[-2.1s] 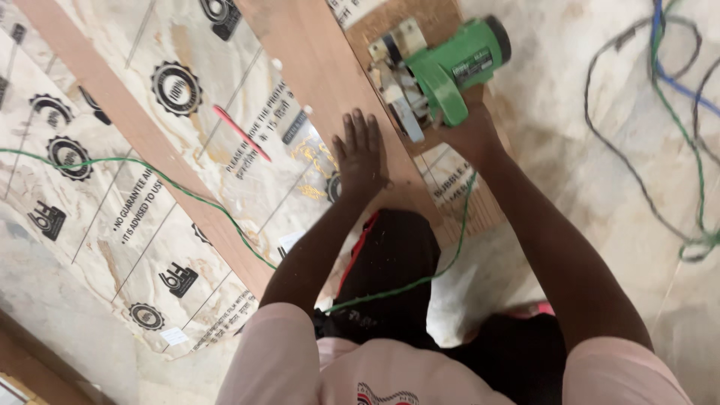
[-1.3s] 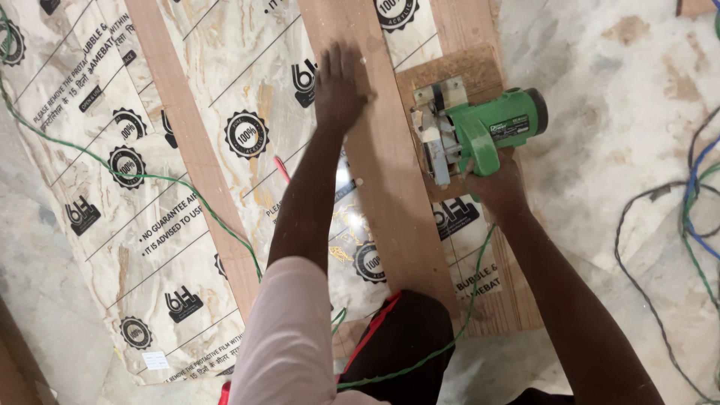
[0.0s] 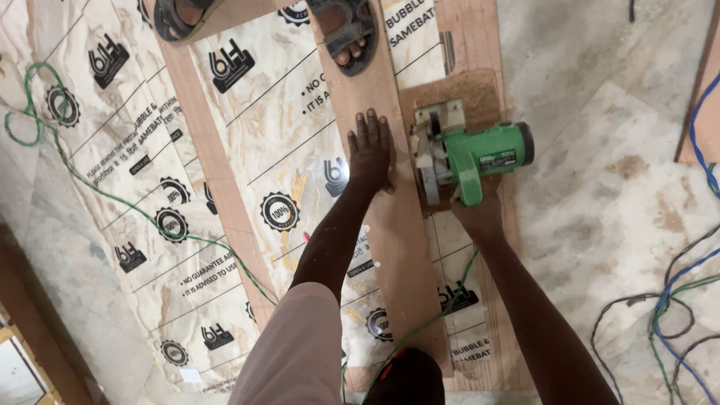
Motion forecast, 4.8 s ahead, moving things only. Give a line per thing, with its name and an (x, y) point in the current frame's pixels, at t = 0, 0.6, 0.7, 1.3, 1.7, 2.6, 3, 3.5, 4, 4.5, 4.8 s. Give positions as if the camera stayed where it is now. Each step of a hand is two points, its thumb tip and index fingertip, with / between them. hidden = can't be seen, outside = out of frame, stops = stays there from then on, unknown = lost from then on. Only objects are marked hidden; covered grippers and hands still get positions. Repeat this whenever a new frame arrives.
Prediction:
green circular saw with wooden base: (467, 151) (425, 52) (415, 37) outside outside outside outside outside outside (586, 136) outside
left hand: (392, 189)/(380, 119) (394, 192)/(387, 117) (393, 193)/(386, 118) (398, 191)/(389, 116) (397, 196)/(392, 122) (394, 188)/(388, 115) (390, 175)/(386, 107) (381, 138)/(382, 104) (382, 163)/(377, 97) (392, 173)/(384, 90) (381, 162)/(377, 113)
right hand: (453, 202)/(457, 196) (450, 152)/(454, 145) (449, 145)/(452, 139) (452, 112)/(455, 105) (452, 98)/(457, 90) (444, 23)/(451, 4) outside outside outside (708, 177)/(704, 164) (666, 274)/(675, 270)

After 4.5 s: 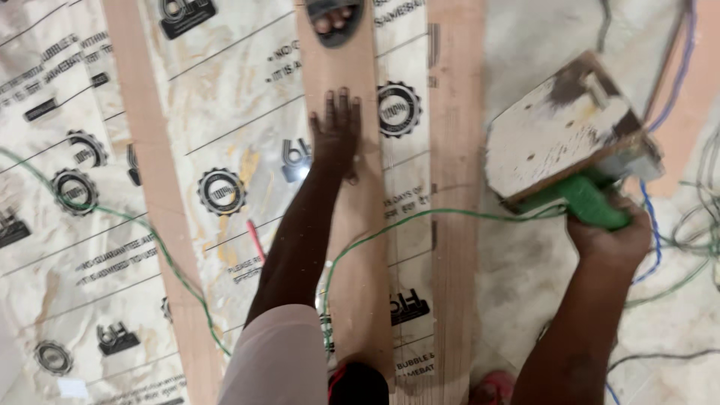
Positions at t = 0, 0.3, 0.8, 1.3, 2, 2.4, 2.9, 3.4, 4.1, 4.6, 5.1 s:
green circular saw with wooden base: (568, 144) (610, 265) (609, 342) (618, 385) stops
narrow marble-patterned laminate strip: (399, 124) (399, 124) (399, 124) (399, 124) (399, 124) (399, 124) (399, 124) (399, 124) (431, 95) (446, 150) (422, 168)
left hand: (356, 181)/(353, 99) (345, 170)/(345, 121) (357, 320)/(355, 270) (365, 324)/(354, 271) (368, 310)/(362, 262) (380, 333)/(366, 284) (389, 330)/(369, 285) (434, 358)/(435, 322) (449, 344)/(447, 304) (443, 345)/(439, 310) (384, 313)/(383, 289)
right hand: (624, 201)/(621, 190) (590, 284)/(597, 281) (577, 307)/(576, 295) (571, 335)/(561, 317) outside (447, 337)/(469, 324) (444, 313)/(490, 298) (450, 313)/(489, 303) (461, 312)/(485, 303) (479, 334)/(476, 324) (425, 345)/(424, 328)

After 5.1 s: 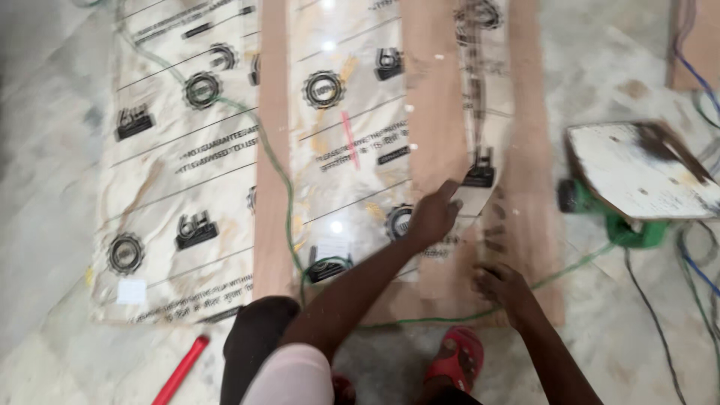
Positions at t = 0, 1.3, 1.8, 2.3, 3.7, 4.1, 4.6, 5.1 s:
red pencil: (351, 139) (351, 139) (351, 139) (327, 182) (427, 246) (338, 245) (293, 244) (250, 215)
long wooden plank: (434, 96) (432, 124) (463, 130) (466, 121) (520, 132) (527, 132) stops
narrow marble-patterned laminate strip: (486, 79) (226, 175) (238, 154) stops
wide marble-patterned laminate sheet: (351, 79) (351, 79) (351, 79) (351, 79) (351, 79) (396, 119) (391, 116) (387, 110)
left hand: (454, 203)/(452, 188) (265, 249)/(256, 232) (359, 198)/(362, 176) (327, 219)/(318, 214) (389, 266)/(392, 255) (319, 277)/(311, 265) (299, 266)/(296, 271) (259, 242)/(253, 235)
right hand: (482, 273)/(477, 270) (418, 268)/(458, 228) (458, 270)/(493, 231) (488, 271)/(534, 250) (542, 286)/(557, 290) (478, 276)/(486, 267) (493, 263)/(500, 262) (507, 265)/(505, 251)

